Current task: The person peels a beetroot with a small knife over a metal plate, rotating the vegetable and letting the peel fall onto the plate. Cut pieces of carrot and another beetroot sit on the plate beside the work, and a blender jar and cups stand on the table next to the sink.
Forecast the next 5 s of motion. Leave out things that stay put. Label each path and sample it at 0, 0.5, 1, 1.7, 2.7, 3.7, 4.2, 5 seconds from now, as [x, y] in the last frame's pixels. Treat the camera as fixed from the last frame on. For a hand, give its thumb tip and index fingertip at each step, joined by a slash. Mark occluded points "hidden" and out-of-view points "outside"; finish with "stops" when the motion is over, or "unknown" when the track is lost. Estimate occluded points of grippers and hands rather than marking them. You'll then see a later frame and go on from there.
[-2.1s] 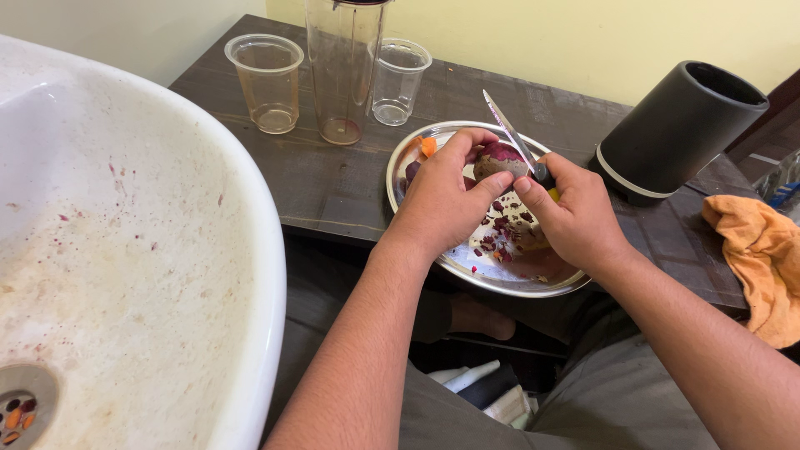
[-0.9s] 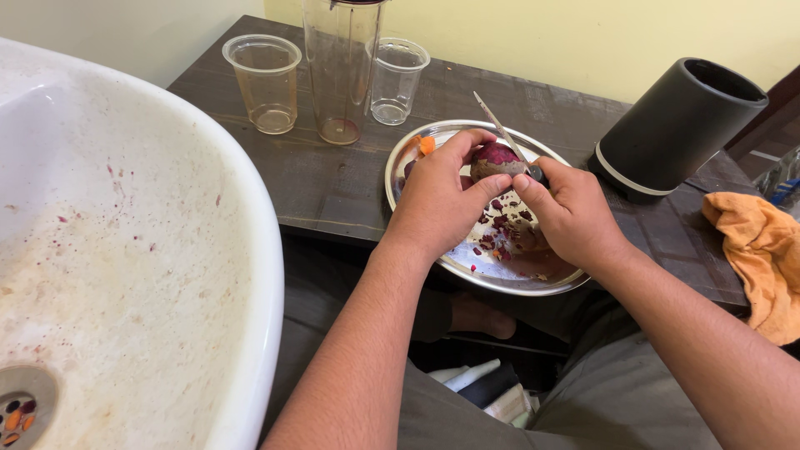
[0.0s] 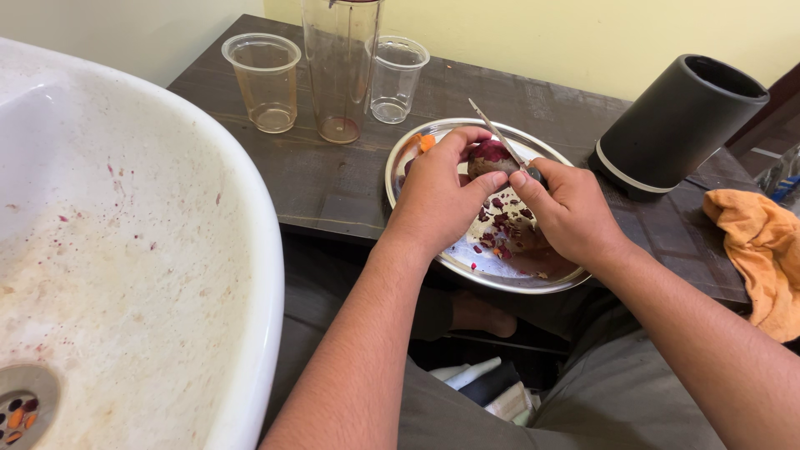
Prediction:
right hand: [515, 175]/[524, 193] [523, 170]/[531, 185] [509, 182]/[524, 181] [503, 185]/[526, 190] [526, 171]/[534, 195] [504, 195]/[533, 190] [501, 191]/[526, 188] [502, 189]/[523, 186]

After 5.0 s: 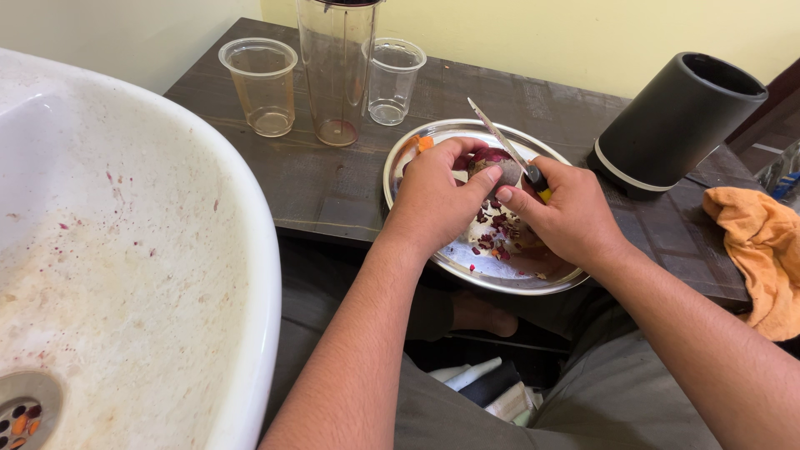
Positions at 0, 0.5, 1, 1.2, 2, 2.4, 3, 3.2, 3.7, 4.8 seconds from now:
small knife with black and yellow handle: [514, 154] [513, 156] [514, 153] [515, 151] [515, 150] [513, 149] [513, 163] [529, 144] [522, 151] [520, 150]
right hand: [498, 192]/[519, 188] [499, 192]/[516, 187] [500, 189]/[524, 189] [499, 190]/[529, 189] [496, 193]/[523, 187] [496, 191]/[525, 190] [502, 191]/[518, 192] [538, 150]/[538, 187] [521, 165]/[531, 181] [526, 161]/[531, 175]

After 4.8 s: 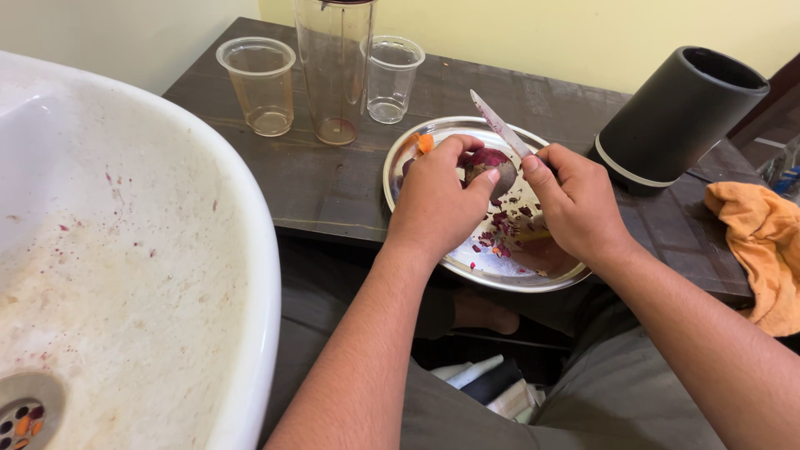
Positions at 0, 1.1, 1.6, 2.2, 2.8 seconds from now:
right hand: [526, 159]/[531, 173] [523, 166]/[530, 176] [523, 167]/[530, 175] [521, 164]/[524, 174] [511, 178]/[526, 185]

